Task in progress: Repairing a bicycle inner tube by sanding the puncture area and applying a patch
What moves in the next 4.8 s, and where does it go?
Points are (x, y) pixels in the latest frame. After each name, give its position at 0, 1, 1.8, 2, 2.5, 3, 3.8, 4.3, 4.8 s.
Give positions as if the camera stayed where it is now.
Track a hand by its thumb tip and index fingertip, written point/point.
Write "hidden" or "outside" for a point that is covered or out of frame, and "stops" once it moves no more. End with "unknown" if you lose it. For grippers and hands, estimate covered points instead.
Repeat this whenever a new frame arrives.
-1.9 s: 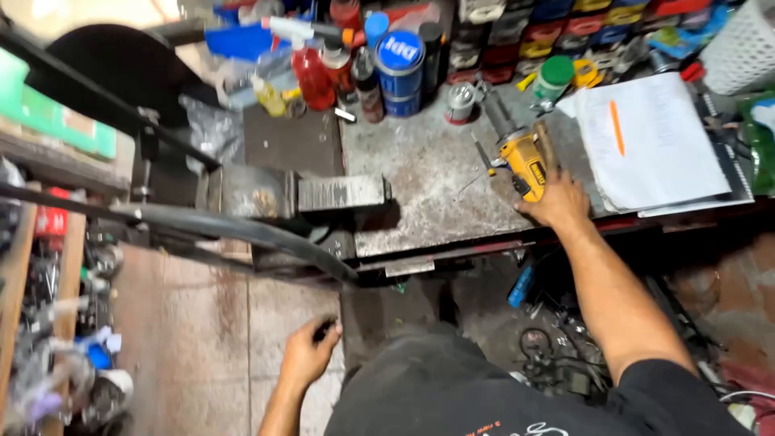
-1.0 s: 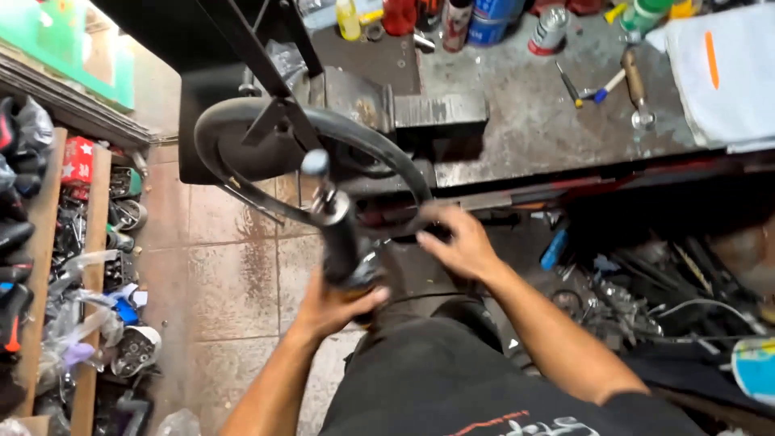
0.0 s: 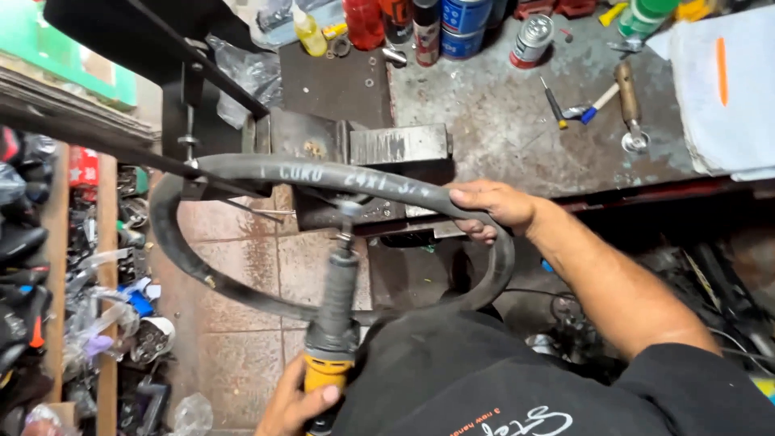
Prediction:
yellow and grey die grinder: (331, 345) (325, 357) (342, 337) (352, 328) (381, 311) (358, 328) (353, 344) (389, 321) (394, 308)
black bicycle inner tube: (333, 177) (328, 162) (358, 139) (355, 136) (363, 145) (361, 157) (346, 175) (358, 170) (356, 163)
left hand: (333, 393)/(335, 354) (336, 401)/(337, 370) (351, 380)/(355, 351) (362, 370)/(364, 343) (394, 352)/(394, 325) (371, 368)/(371, 344) (352, 434)/(360, 362) (403, 400)/(396, 344) (414, 388)/(400, 329)
right hand: (455, 196)/(433, 206) (460, 208)/(460, 188) (511, 164)/(521, 127) (517, 175)/(515, 182) (531, 190)/(513, 172) (518, 220)/(517, 176) (460, 222)/(465, 231) (469, 194)/(461, 188) (467, 186)/(458, 179)

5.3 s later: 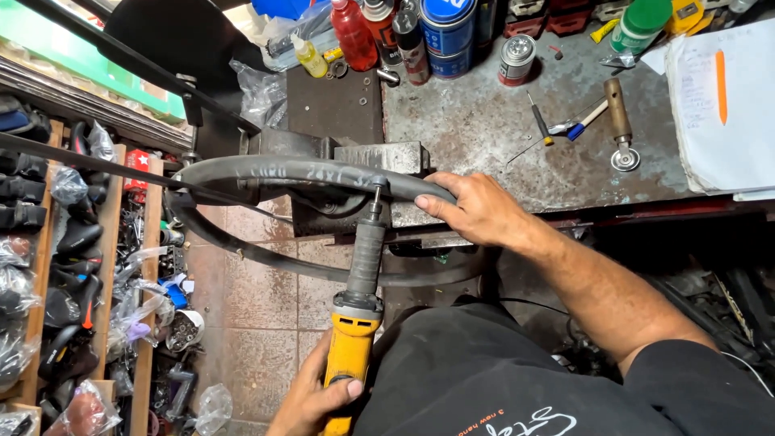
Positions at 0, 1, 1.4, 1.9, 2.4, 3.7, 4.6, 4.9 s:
black bicycle inner tube: (327, 173) (325, 172) (319, 173) (323, 172) (318, 174) (313, 175) stops
left hand: (356, 386)/(367, 327) (356, 388)/(362, 326) (352, 387)/(362, 326) (353, 387)/(359, 324) (355, 380)/(361, 318) (351, 381)/(354, 319) (349, 396)/(358, 335) (356, 393)/(359, 330)

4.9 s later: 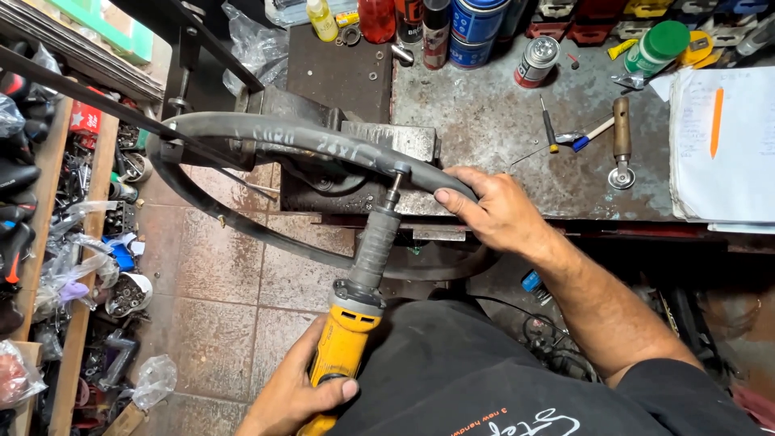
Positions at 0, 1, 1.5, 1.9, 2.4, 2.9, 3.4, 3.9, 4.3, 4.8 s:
yellow and grey die grinder: (357, 306) (348, 316) (351, 309) (343, 321) (355, 324) (353, 309) (351, 322) (339, 318) (352, 314) (348, 310)
black bicycle inner tube: (321, 140) (323, 145) (322, 152) (323, 149) (323, 150) (326, 158) (321, 152) stops
left hand: (354, 383)/(355, 317) (345, 395)/(349, 325) (350, 387)/(351, 320) (343, 403)/(348, 335) (351, 400)/(355, 328) (354, 389)/(352, 319) (350, 402)/(352, 330) (340, 397)/(343, 327) (349, 396)/(350, 316) (347, 391)/(347, 318)
right hand: (440, 196)/(437, 181) (441, 196)/(438, 181) (442, 209)/(439, 185) (445, 205)/(442, 181) (443, 205)/(440, 182) (440, 210)/(441, 178) (440, 202)/(441, 170) stops

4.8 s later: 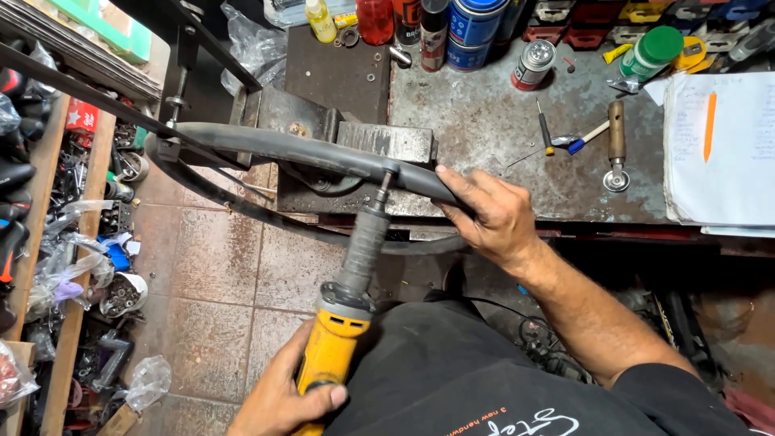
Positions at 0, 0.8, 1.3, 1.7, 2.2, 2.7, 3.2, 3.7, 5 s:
black bicycle inner tube: (317, 153) (316, 153) (312, 140) (319, 146) (320, 144) (315, 135) (307, 141) (309, 135) (311, 133)
left hand: (343, 391)/(344, 318) (339, 393)/(338, 322) (333, 391)/(335, 320) (331, 393)/(336, 320) (339, 377)/(342, 309) (335, 385)/(339, 316) (327, 377)/(341, 310) (325, 385)/(335, 317) (331, 387)/(336, 313)
right hand: (437, 201)/(442, 169) (444, 202)/(447, 166) (446, 195)/(440, 170) (444, 196)/(445, 164) (440, 194)/(439, 165) (447, 181)/(437, 162) (446, 195)/(441, 169) (443, 186)/(442, 159) (454, 178)/(443, 169)

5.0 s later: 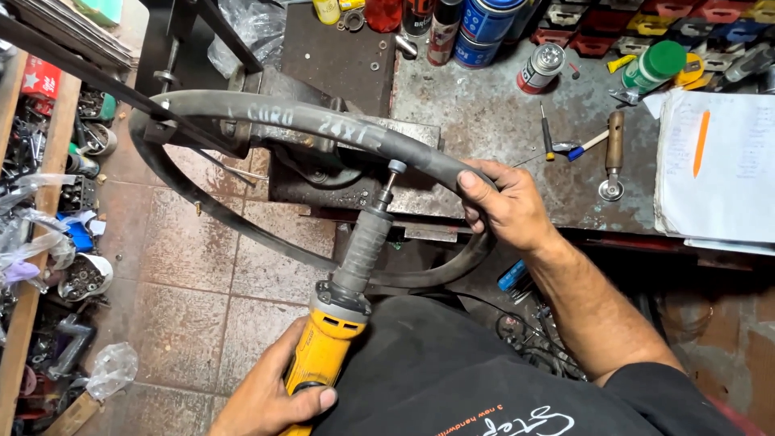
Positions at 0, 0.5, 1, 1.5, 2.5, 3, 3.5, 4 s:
yellow and grey die grinder: (340, 311) (341, 314) (337, 315) (337, 324) (337, 323) (351, 322) (329, 326) (332, 326)
black bicycle inner tube: (317, 120) (320, 120) (313, 118) (313, 125) (311, 123) (313, 131) (311, 139) (314, 132)
left hand: (334, 391)/(335, 311) (331, 394)/(333, 314) (328, 399)/(323, 309) (329, 408)/(322, 320) (328, 407)/(333, 322) (340, 407)/(341, 316) (322, 410)/(334, 325) (321, 409)/(335, 331)
right hand: (465, 178)/(452, 167) (467, 178)/(451, 170) (463, 184)/(451, 169) (457, 192)/(450, 170) (463, 189)/(450, 169) (463, 194)/(454, 173) (458, 206)/(456, 177) (462, 197)/(454, 173)

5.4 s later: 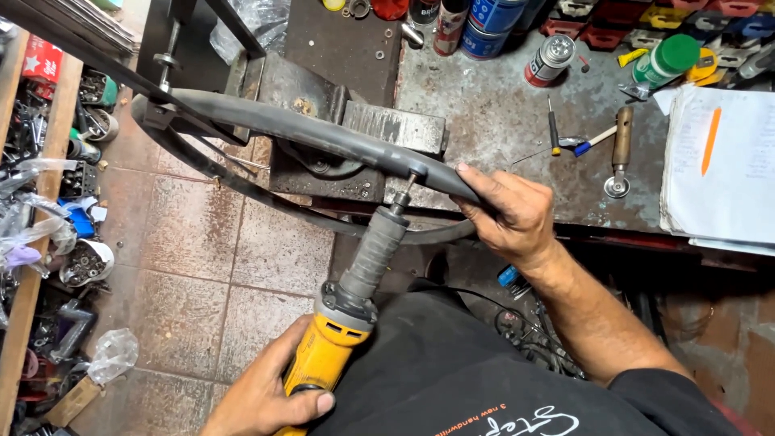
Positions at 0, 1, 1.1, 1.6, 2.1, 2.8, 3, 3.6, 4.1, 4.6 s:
yellow and grey die grinder: (345, 316) (340, 309) (344, 308) (328, 298) (342, 310) (303, 314) (291, 308) (369, 226) (646, 176) (657, 169)
black bicycle inner tube: (317, 133) (318, 132) (319, 130) (317, 124) (321, 112) (321, 118) (322, 103) (268, 149) (295, 164) (263, 155)
left hand: (332, 397)/(339, 313) (326, 390)/(338, 312) (328, 388)/(337, 308) (316, 376)/(332, 303) (323, 391)/(334, 310) (285, 389)/(297, 311) (277, 383)/(303, 320) (371, 284)/(359, 234) (501, 229)/(502, 214) (393, 316)/(388, 316)
right hand: (457, 195)/(464, 167) (458, 198)/(459, 172) (460, 197)/(461, 172) (468, 188)/(460, 176) (478, 178)/(461, 182) (460, 185)/(455, 157) (440, 183)/(440, 151) (416, 230)/(418, 196) (634, 201)/(633, 186) (641, 191)/(675, 193)

